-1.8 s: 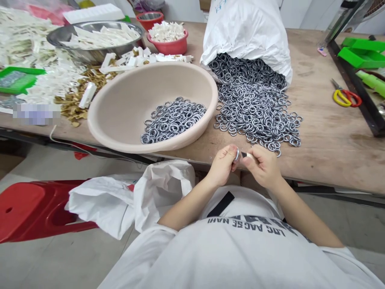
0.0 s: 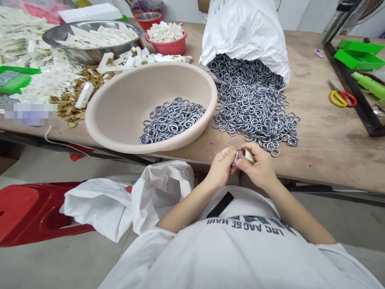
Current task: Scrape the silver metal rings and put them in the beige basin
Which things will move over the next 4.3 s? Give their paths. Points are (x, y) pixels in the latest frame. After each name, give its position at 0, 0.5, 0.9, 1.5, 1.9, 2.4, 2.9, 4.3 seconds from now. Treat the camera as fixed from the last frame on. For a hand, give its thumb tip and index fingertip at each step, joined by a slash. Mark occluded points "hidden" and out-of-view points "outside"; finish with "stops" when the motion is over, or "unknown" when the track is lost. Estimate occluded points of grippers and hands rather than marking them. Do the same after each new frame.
small scraper blade with white handle: (247, 154) (249, 138) (253, 143) (255, 144) (245, 158) (246, 145) (246, 137) (244, 156)
silver metal ring: hidden hidden (244, 151) (244, 157) (241, 152) (246, 166) (172, 97) hidden
handful of silver metal rings: hidden (227, 157) (236, 159) (235, 161) (235, 163) (206, 140) (164, 107) hidden
left hand: (234, 146)/(235, 161) (232, 140)/(236, 148) (241, 142)/(242, 149) (242, 149)/(240, 161) (240, 146)/(239, 157) (245, 157)/(242, 170) (177, 104)/(179, 99) (241, 144)/(237, 161)
right hand: (238, 158)/(241, 153) (248, 139)/(250, 138) (245, 141)/(246, 150) (248, 144)/(251, 155) (241, 162)/(250, 168) (251, 147)/(257, 159) (247, 140)/(249, 138) (241, 160)/(250, 168)

